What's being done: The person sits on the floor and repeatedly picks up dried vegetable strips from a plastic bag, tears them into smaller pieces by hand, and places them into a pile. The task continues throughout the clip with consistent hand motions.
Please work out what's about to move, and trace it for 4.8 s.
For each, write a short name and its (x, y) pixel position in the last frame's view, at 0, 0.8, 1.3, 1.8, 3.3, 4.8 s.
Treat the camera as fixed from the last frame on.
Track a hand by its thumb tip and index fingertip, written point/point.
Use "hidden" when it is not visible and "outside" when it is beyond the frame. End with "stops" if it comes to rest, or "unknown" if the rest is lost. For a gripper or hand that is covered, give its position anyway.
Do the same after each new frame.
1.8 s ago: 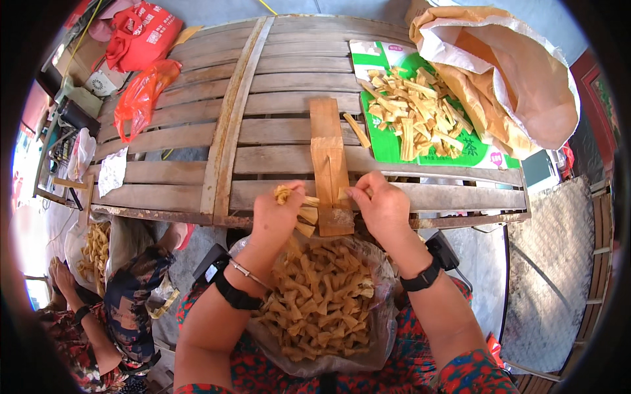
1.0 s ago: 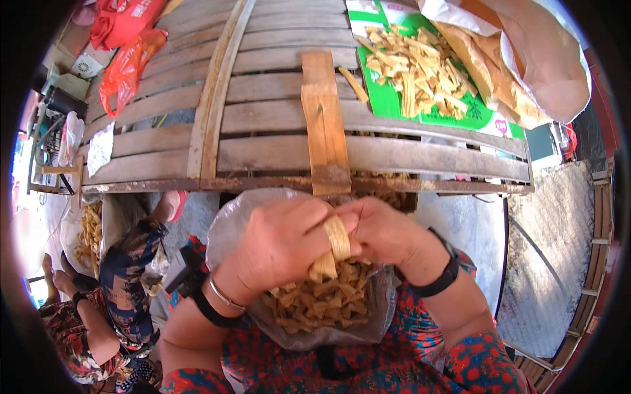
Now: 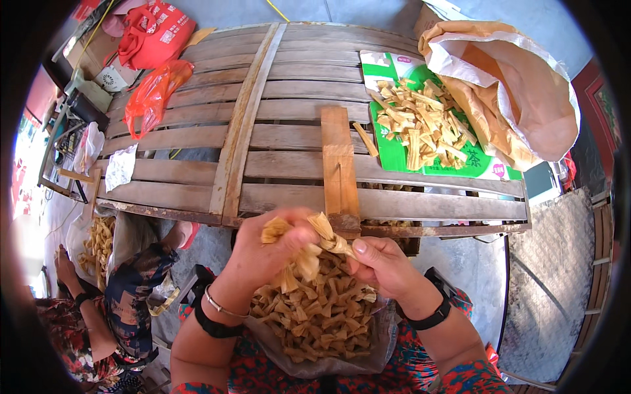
long yellow tofu-skin strip: (308, 241) (312, 213) (328, 244) (345, 287) (313, 241) (330, 276)
left hand: (312, 235)/(316, 228) (325, 197)/(319, 199) (327, 253)/(328, 247) (365, 320)/(376, 289) (330, 257)/(332, 245) (340, 274)/(355, 257)
right hand: (354, 242)/(349, 274) (359, 198)/(373, 200) (335, 251)/(349, 248) (354, 249)/(355, 262) (337, 251)/(341, 273) (332, 264)/(330, 271)

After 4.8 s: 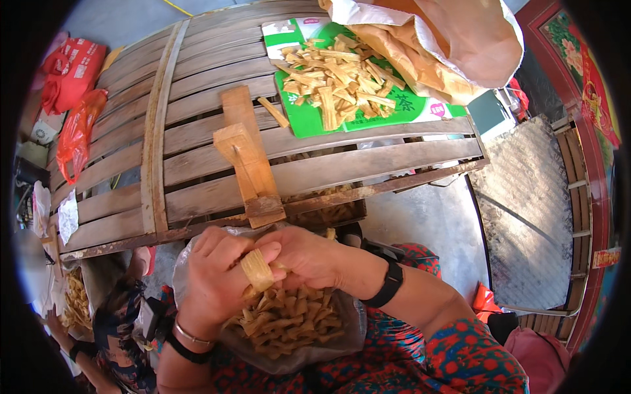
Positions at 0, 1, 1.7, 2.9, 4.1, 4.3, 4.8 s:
long yellow tofu-skin strip: (257, 270) (228, 255) (242, 197) (288, 295) (246, 255) (228, 225) (234, 206)
left hand: (268, 265)/(274, 245) (220, 244)/(227, 243) (241, 198)/(242, 196) (292, 292)/(296, 291) (228, 240)/(233, 241) (215, 222)/(218, 212) (240, 202)/(238, 200)
right hand: (258, 256)/(258, 263) (266, 249)/(281, 282) (269, 185)/(284, 182) (259, 257)/(255, 246) (273, 241)/(287, 270) (272, 226)/(282, 257) (277, 190)/(286, 192)

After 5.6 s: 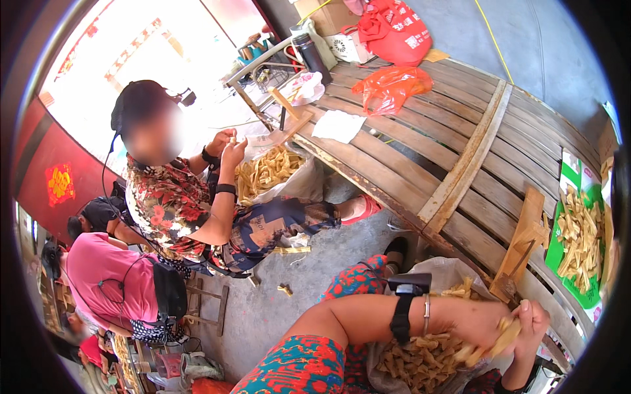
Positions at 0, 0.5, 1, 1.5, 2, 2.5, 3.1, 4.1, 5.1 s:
long yellow tofu-skin strip: (501, 337) (511, 299) (498, 304) (493, 278) (496, 268) (484, 261) (491, 309) (479, 306) (500, 271)
left hand: (501, 353)/(501, 350) (506, 303)/(508, 295) (494, 308)/(496, 302) (501, 273)/(505, 271) (504, 268)/(504, 264) (496, 257)/(494, 260) (490, 321)/(502, 312) (487, 304)/(493, 302) (505, 275)/(504, 265)
right hand: (522, 306)/(517, 315) (523, 300)/(516, 300) (494, 314)/(494, 313) (514, 304)/(493, 322) (515, 283)/(514, 289) (511, 280)/(517, 285) (496, 305)/(494, 313) (495, 300)/(492, 301) (520, 298)/(509, 311)

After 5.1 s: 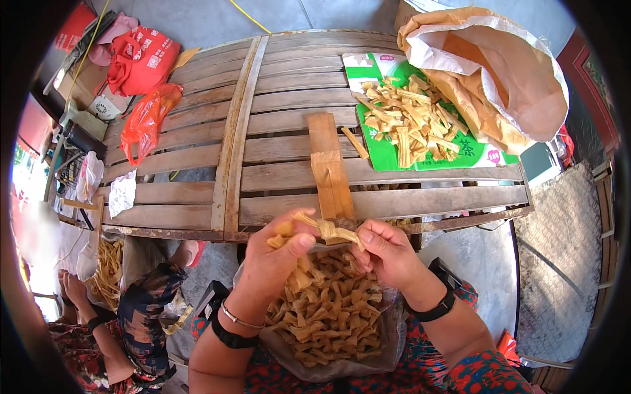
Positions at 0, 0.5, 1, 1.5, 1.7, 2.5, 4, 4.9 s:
long yellow tofu-skin strip: (308, 229) (302, 224) (308, 219) (300, 223) (313, 253) hidden hidden hidden
small tofu-skin offcut: hidden hidden hidden (359, 192) (405, 128) hidden hidden hidden
left hand: (311, 233)/(311, 218) (309, 222)/(307, 212) (320, 212)/(314, 207) (317, 226)/(311, 220) (332, 264)/(321, 256) (315, 297)/(314, 281) (245, 255)/(247, 247) (296, 345)/(317, 343)
right hand: (360, 232)/(360, 250) (361, 210)/(354, 218) (345, 210)/(343, 211) (364, 188)/(368, 190) (405, 132)/(408, 121) (317, 318)/(322, 286) (414, 322)/(410, 303) (363, 358)/(363, 350)

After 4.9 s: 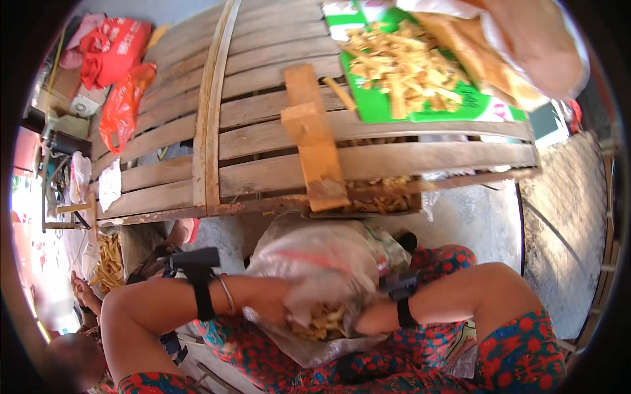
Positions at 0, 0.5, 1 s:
translucent plastic bag of tofu knots: (315, 288) (311, 295) (306, 308)
left hand: (292, 320)/(314, 316) (302, 326)/(311, 321) (275, 322)/(281, 313)
right hand: (365, 328)/(365, 319) (360, 328)/(358, 319) (330, 301)/(329, 297)

